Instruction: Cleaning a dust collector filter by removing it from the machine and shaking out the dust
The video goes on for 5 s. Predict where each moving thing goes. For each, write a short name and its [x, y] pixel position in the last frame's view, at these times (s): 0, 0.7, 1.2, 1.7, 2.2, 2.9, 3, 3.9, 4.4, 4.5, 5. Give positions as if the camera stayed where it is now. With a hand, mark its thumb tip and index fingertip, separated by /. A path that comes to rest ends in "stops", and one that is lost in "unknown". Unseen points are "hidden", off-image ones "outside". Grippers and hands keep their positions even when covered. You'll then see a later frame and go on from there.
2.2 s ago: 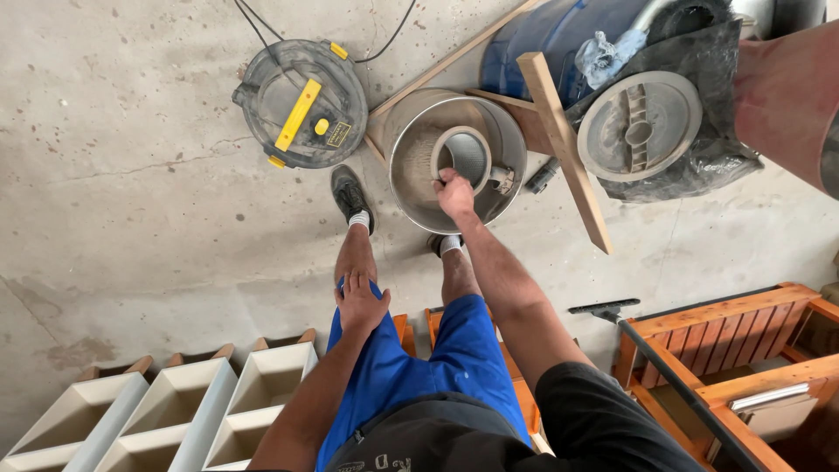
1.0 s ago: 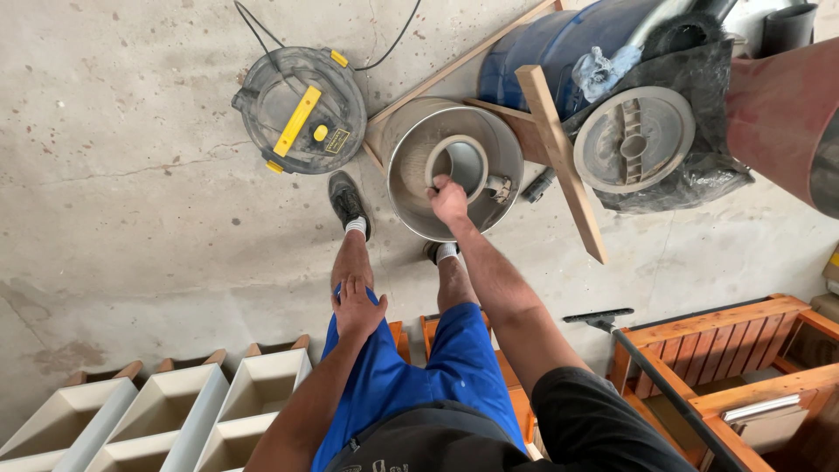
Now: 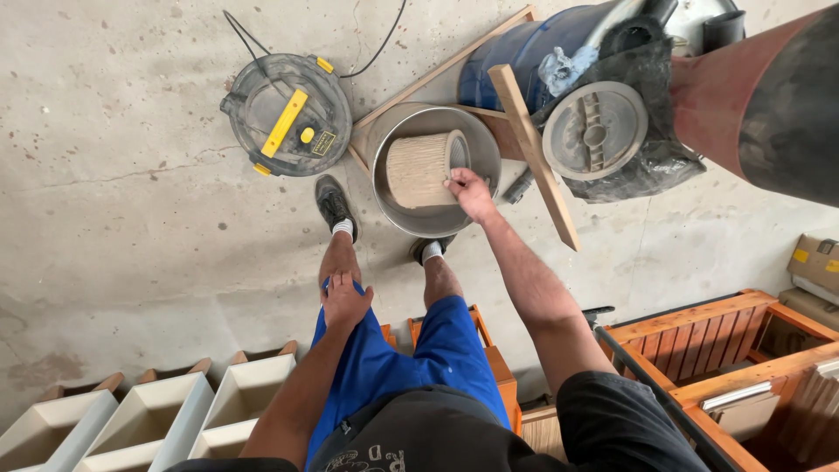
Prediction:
pleated cylindrical dust filter: [426, 169] [432, 184] [439, 179] [447, 171] [433, 175] [433, 163] [420, 169] [428, 165] [431, 162] [418, 165] [428, 166]
left hand: [370, 288]/[347, 271] [419, 225]/[407, 215] [414, 190]/[406, 185] [424, 173]/[402, 165] [384, 229]/[379, 222] [371, 175]/[369, 178] stops
right hand: [443, 181]/[446, 177] [455, 185]/[450, 192] [443, 185]/[441, 185] [433, 212]/[436, 209] [416, 207]/[420, 202] [415, 189]/[421, 184] [409, 196]/[414, 192] [411, 188]/[415, 184] [414, 182]/[419, 179] [405, 188]/[409, 185] [413, 183]/[415, 182]

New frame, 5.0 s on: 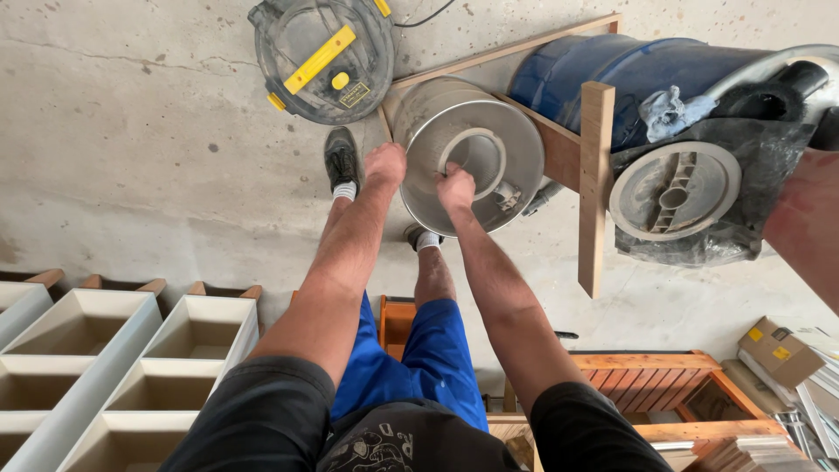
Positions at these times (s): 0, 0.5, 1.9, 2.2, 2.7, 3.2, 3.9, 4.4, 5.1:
pleated cylindrical dust filter: [463, 161] [450, 158] [472, 162] [470, 163] [449, 170] [468, 173] [469, 181] [477, 192] [478, 191]
left hand: [395, 155]/[396, 159] [399, 157]/[397, 159] [401, 163]/[394, 161] [401, 162]/[392, 161] [402, 162]/[392, 161] [401, 164]/[393, 162] [400, 172]/[391, 171] [429, 171]/[429, 166] [471, 178]/[462, 170]
right hand: [440, 175]/[443, 174] [426, 178]/[431, 176] [443, 180]/[445, 179] [439, 183]/[442, 182] [422, 197]/[427, 194] [434, 191]/[439, 192] [445, 207]/[453, 201] [491, 223]/[492, 214] [497, 228]/[494, 220]

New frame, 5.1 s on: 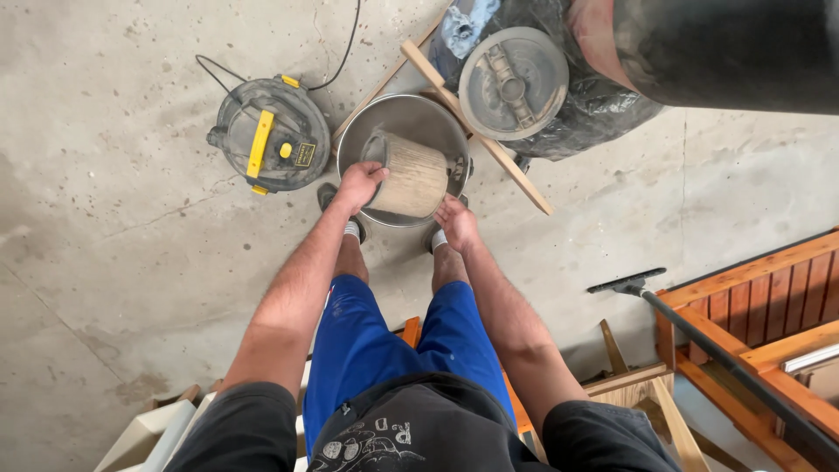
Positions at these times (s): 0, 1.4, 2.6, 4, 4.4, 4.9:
pleated cylindrical dust filter: [408, 176] [394, 166] [390, 160] [393, 155] [395, 153] [395, 186]
left hand: [389, 169]/[385, 167] [370, 285]/[364, 270] [372, 284]/[368, 270] [376, 281]/[372, 268] [376, 282]/[371, 269] [362, 257]/[364, 253]
right hand: [445, 198]/[441, 192] [380, 190]/[385, 185] [375, 188]/[381, 181] [380, 182]/[385, 184] [387, 186]/[394, 176] [406, 213]/[410, 200]

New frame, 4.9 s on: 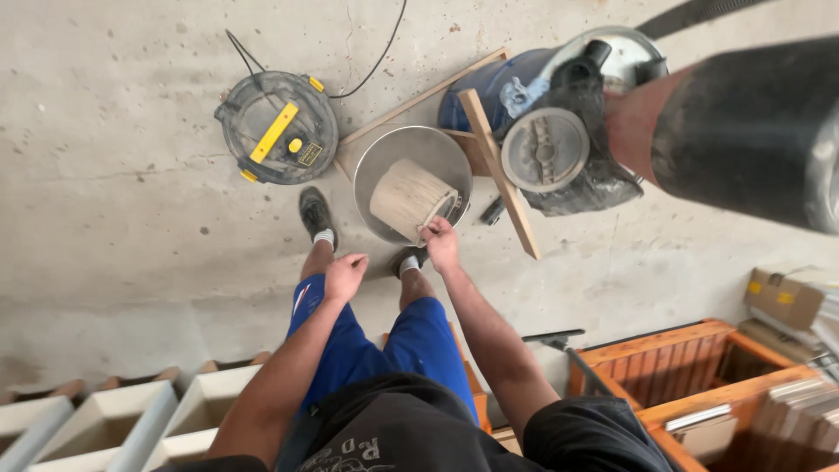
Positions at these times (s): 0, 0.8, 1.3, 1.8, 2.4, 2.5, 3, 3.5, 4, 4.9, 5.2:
pleated cylindrical dust filter: [413, 201] [435, 211] [422, 181] [402, 174] [390, 181] [402, 197] [493, 310] [660, 330] outside outside outside
steel vacuum canister: [413, 185] [413, 185] [414, 193] [393, 172] [412, 216] [425, 234] [514, 329] [659, 375] [830, 334] outside outside
left hand: [366, 259]/[366, 256] [411, 211]/[400, 212] [403, 199]/[404, 188] [382, 184]/[376, 177] [374, 185]/[365, 176] [386, 202]/[375, 191] [481, 304]/[475, 305] [658, 321]/[649, 317] outside outside outside
right hand: [418, 227]/[423, 217] [431, 241]/[437, 227] [433, 232]/[431, 235] [417, 218]/[414, 220] [437, 253]/[433, 252] [451, 265]/[446, 266] [529, 350]/[524, 346] [673, 395]/[666, 389] [833, 362]/[825, 359] outside outside

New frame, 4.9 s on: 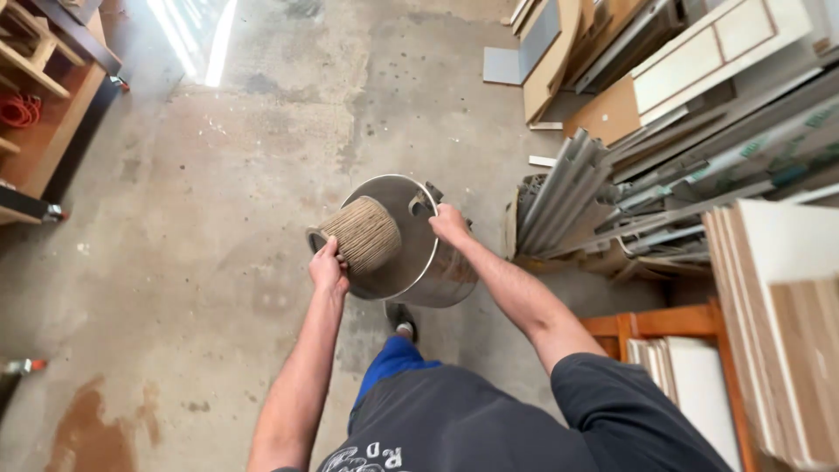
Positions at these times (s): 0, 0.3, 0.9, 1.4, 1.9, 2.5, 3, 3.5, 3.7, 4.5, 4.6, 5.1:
pleated cylindrical dust filter: [357, 236] [351, 118] outside outside outside outside outside outside outside outside outside outside
steel vacuum canister: [406, 241] [395, 122] outside outside outside outside outside outside outside outside outside outside
left hand: [335, 237]/[337, 242] [334, 115]/[333, 123] outside outside outside outside outside outside outside outside outside outside
right hand: [435, 222]/[433, 219] [426, 104]/[426, 107] outside outside outside outside outside outside outside outside outside outside

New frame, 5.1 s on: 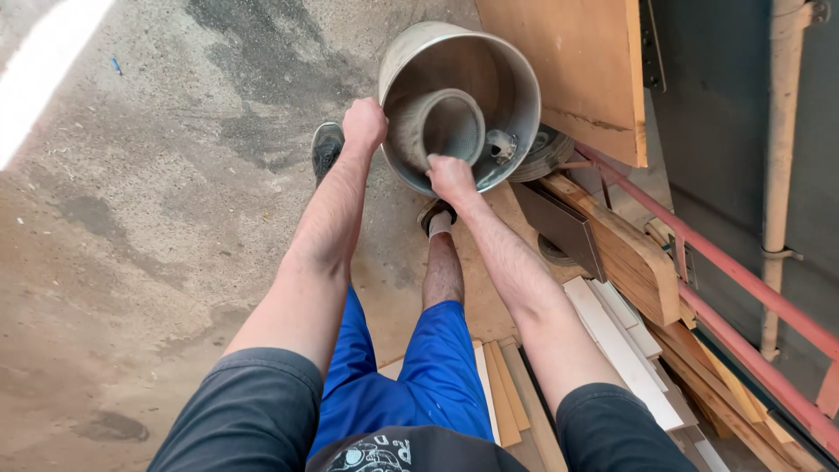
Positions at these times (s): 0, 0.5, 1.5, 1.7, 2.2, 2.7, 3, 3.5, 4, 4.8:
pleated cylindrical dust filter: [440, 130] [447, 122] [452, 116] [441, 113] [446, 121] [463, 114] [452, 120] [471, 106] [456, 111] [455, 133]
right hand: [426, 173]/[433, 171] [428, 151]/[433, 147] [423, 130]/[430, 123] [407, 137]/[415, 124] [421, 158]/[425, 152] [440, 144]/[444, 140] [427, 150]/[430, 146] [442, 141]/[444, 132] [434, 148]/[435, 143] [471, 159]/[476, 145]

